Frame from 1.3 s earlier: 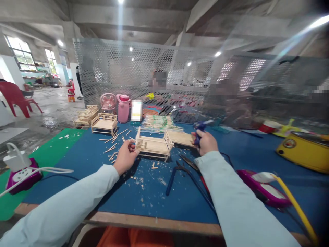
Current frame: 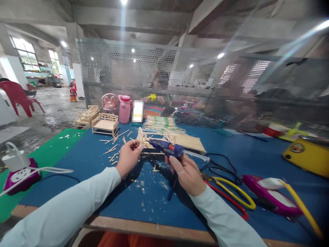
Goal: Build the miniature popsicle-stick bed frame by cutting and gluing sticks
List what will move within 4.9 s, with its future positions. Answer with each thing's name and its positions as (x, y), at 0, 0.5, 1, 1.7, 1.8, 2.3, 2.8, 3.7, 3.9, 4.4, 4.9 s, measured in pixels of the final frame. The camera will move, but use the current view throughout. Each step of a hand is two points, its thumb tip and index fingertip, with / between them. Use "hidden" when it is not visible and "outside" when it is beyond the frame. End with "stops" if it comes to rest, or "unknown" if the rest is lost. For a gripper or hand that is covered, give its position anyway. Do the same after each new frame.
blue hot glue gun: (170, 149) (170, 148) (174, 142) (171, 139) (171, 139) (173, 140) (173, 142) (171, 143) (168, 144) (201, 127) (181, 136)
right hand: (170, 155)/(167, 162) (169, 154)/(169, 163) (173, 148)/(169, 155) (171, 145)/(168, 152) (171, 145)/(169, 152) (173, 146)/(171, 154) (174, 149)/(172, 157) (172, 149)/(171, 158) (171, 149)/(170, 158) (195, 130)/(192, 129) (181, 137)/(181, 135)

